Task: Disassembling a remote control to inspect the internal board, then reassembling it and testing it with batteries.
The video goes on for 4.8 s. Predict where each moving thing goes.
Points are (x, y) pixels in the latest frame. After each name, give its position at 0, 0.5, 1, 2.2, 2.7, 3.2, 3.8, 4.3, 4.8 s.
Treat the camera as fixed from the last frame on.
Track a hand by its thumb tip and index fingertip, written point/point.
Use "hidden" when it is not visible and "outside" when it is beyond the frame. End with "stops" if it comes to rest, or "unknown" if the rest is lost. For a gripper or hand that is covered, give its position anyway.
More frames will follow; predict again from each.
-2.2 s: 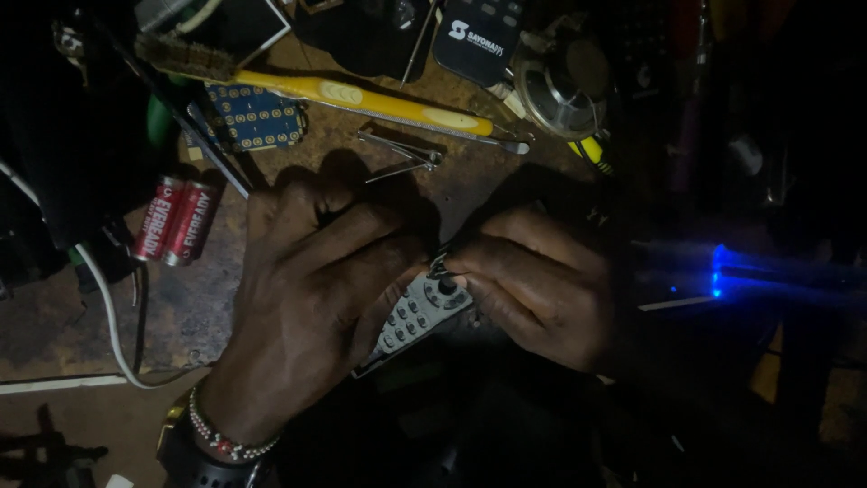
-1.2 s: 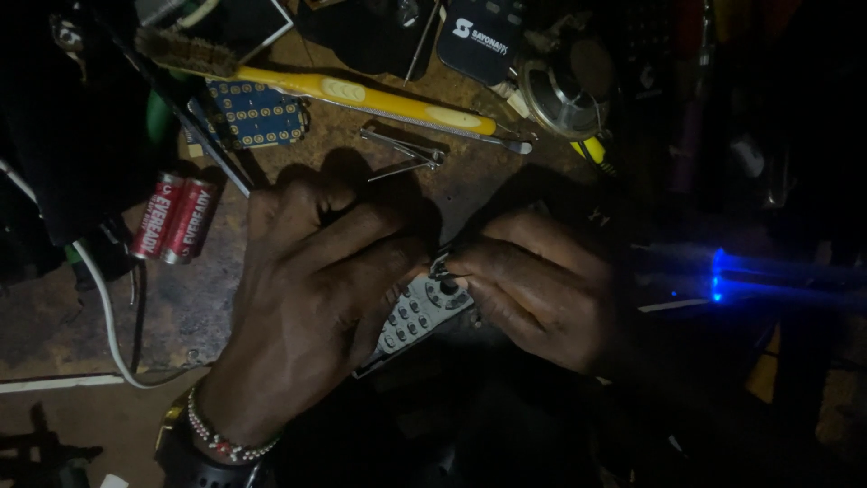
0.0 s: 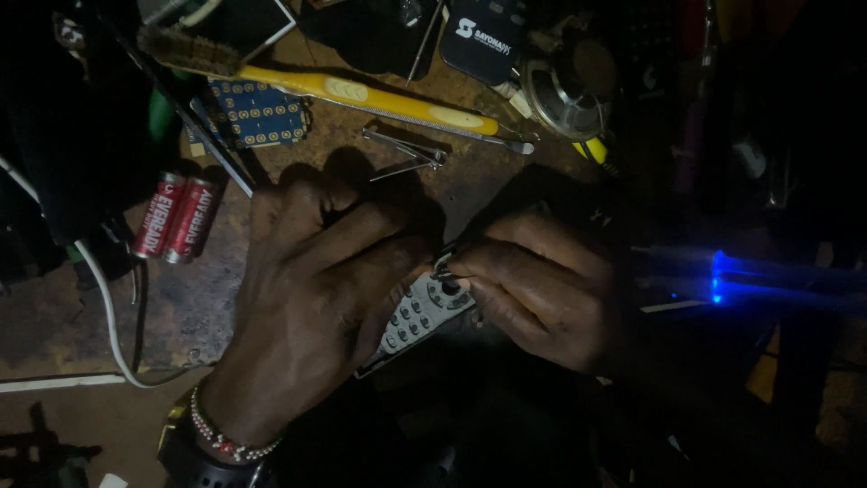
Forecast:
left hand: (414, 260)/(438, 234) (422, 261)/(436, 235) (418, 262)/(437, 237) (414, 262)/(437, 237) (412, 259)/(439, 230) (412, 260)/(436, 246) (416, 275)/(431, 239) (402, 281)/(404, 258) (413, 291)/(416, 270)
right hand: (466, 274)/(447, 262) (469, 278)/(449, 262) (468, 277)/(448, 264) (466, 269)/(444, 269) (458, 266)/(449, 254) (462, 271)/(445, 259) (457, 263)/(445, 250) (454, 255)/(441, 253) (452, 254)/(442, 247)

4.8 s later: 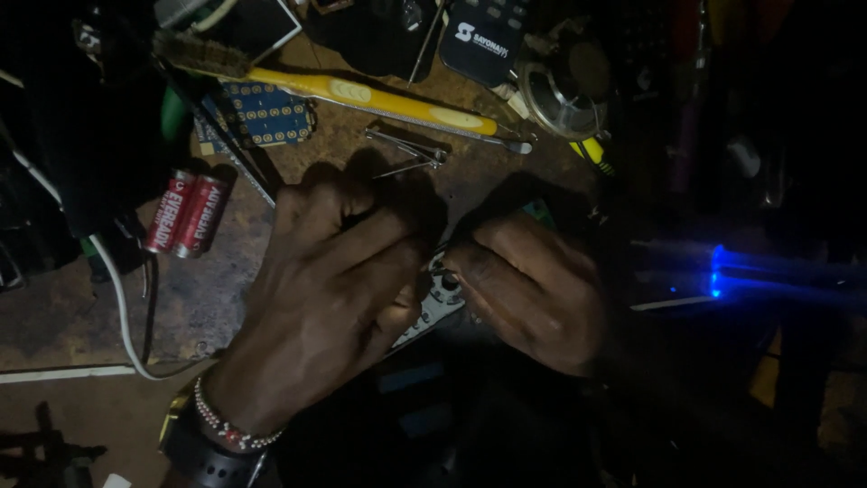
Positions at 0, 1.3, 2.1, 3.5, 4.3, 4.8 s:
left hand: (415, 284)/(418, 264) (395, 271)/(384, 240) (393, 260)/(381, 230) (387, 271)/(411, 248) (413, 259)/(425, 229) (405, 258)/(429, 234)
right hand: (453, 247)/(442, 240) (500, 235)/(492, 225) (642, 158)/(614, 153) (512, 244)/(513, 234) (461, 265)/(444, 252) (460, 263)/(443, 253)

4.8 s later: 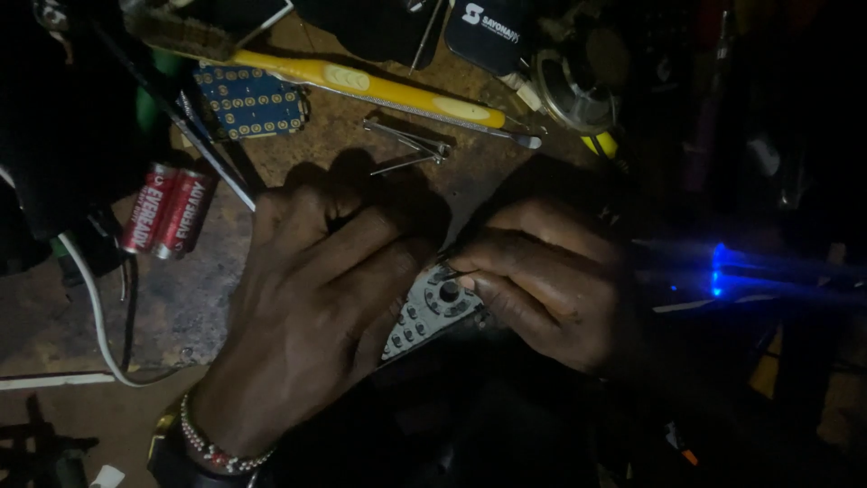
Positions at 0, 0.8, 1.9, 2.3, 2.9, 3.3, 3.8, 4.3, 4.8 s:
left hand: (407, 265)/(434, 239) (409, 261)/(436, 235) (413, 265)/(431, 233) (414, 266)/(433, 235) (412, 270)/(432, 237) (406, 277)/(428, 246) (406, 279)/(430, 245) (405, 277)/(432, 244) (400, 283)/(426, 252)

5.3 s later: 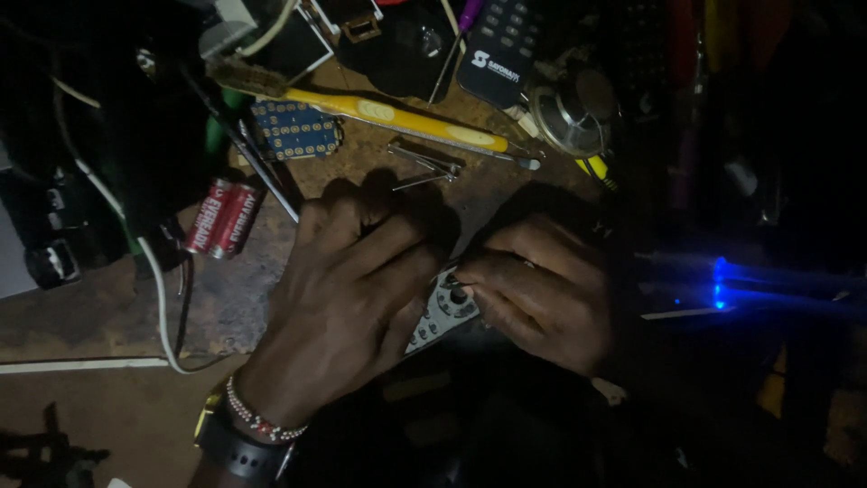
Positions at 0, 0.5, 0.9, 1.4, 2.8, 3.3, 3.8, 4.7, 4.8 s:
remote control with grey rubber keypad: (458, 296) (459, 300) (460, 309) (471, 322) outside outside outside outside outside
left hand: (414, 283)/(438, 261) (413, 287)/(437, 263) (411, 296)/(433, 271) (413, 305)/(432, 278) (382, 429)/(366, 344) (451, 415)/(410, 350) (417, 442)/(373, 342) (476, 466)/(428, 401) outside/(407, 438)
right hand: (468, 277)/(457, 268) (466, 277)/(457, 277) (471, 282)/(453, 281) (484, 291)/(473, 285) (427, 264)/(390, 242) (547, 297)/(528, 265) (452, 223)/(447, 206) (467, 309)/(466, 279) (494, 337)/(496, 303)

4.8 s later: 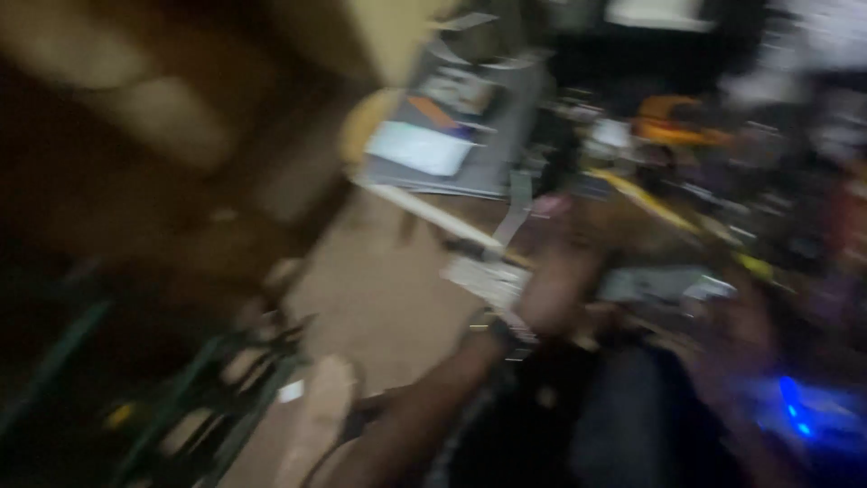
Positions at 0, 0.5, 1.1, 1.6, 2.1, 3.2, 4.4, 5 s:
remote control with grey rubber keypad: (653, 285) (632, 256) (668, 281) (650, 250) (657, 250) (640, 269) (633, 274) (634, 281)
metal nail clipper: hidden (664, 293) (755, 304) (731, 325) (679, 315) (663, 316) (656, 330) (657, 336)
left hand: (620, 304)/(617, 247) (583, 291)/(579, 246) (617, 321)/(609, 273) (599, 266)/(602, 243) (607, 262)/(629, 254) (602, 267)/(634, 271) (599, 271)/(631, 274) (598, 275)/(631, 279)
right hand: (670, 304)/(684, 284) (651, 298)/(678, 262) (747, 308)/(789, 282) (720, 328)/(776, 303) (679, 326)/(704, 288) (660, 318)/(674, 284) (653, 331)/(664, 302) (665, 331)/(664, 310)

